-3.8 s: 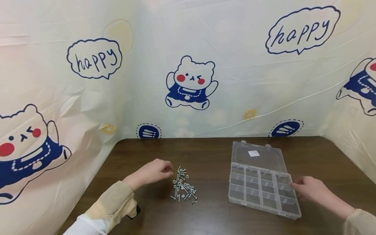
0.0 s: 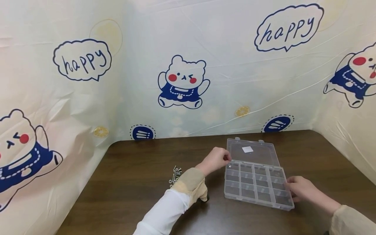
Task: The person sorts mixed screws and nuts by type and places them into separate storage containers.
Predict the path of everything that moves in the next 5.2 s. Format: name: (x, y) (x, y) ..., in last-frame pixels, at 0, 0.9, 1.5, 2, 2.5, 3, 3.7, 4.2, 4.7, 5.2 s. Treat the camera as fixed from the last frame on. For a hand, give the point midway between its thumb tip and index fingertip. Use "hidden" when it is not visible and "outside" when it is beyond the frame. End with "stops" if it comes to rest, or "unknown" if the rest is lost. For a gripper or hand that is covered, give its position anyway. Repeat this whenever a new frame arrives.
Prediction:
small silver screw: hidden hidden hidden (191, 187) (196, 184) (207, 173) (227, 161) (233, 162) (232, 166) (232, 166)
left hand: (224, 161) (204, 171) (188, 183) (183, 186) (187, 185) (200, 172) (222, 160) (227, 162) (211, 166) (196, 169)

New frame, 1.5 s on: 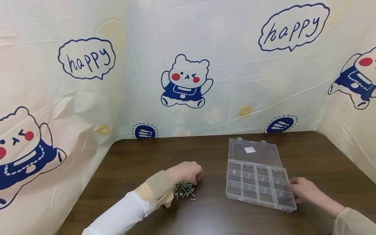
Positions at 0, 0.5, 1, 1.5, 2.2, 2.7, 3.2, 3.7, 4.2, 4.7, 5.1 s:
small silver screw: hidden (192, 186) (198, 183) (209, 173) (229, 161) (235, 163) (234, 167) stops
left hand: (190, 182) (185, 186) (189, 184) (202, 172) (225, 160) (229, 162) (213, 166) (198, 168) (185, 166) (179, 168) (179, 168)

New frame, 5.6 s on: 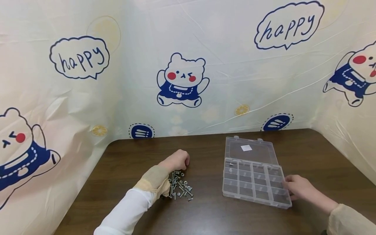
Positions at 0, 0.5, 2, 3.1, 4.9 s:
small silver screw: (186, 168) (193, 163) (230, 165) stops
small silver screw: hidden hidden hidden (178, 172) (190, 163)
left hand: (179, 167) (187, 163) (216, 159) (180, 166) (184, 165)

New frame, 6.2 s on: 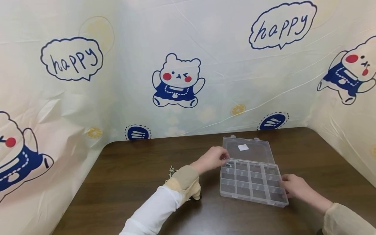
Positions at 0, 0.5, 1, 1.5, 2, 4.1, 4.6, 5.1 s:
small silver screw: hidden hidden hidden hidden (190, 188) (226, 165) stops
left hand: (221, 160) (211, 170) (197, 183) (186, 188) (182, 190) (213, 166) (201, 175) (186, 187)

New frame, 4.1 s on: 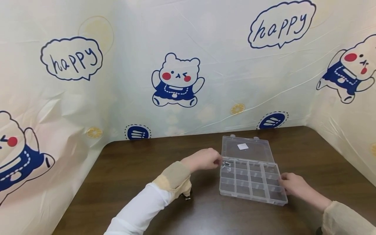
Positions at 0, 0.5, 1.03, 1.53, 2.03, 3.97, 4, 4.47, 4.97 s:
small silver screw: hidden (186, 192) (186, 192) (186, 192) (186, 193) (227, 157) (227, 157) (228, 164) (228, 164)
left hand: (213, 165) (201, 174) (186, 186) (177, 195) (176, 196) (220, 157) (220, 157) (214, 159) (204, 174)

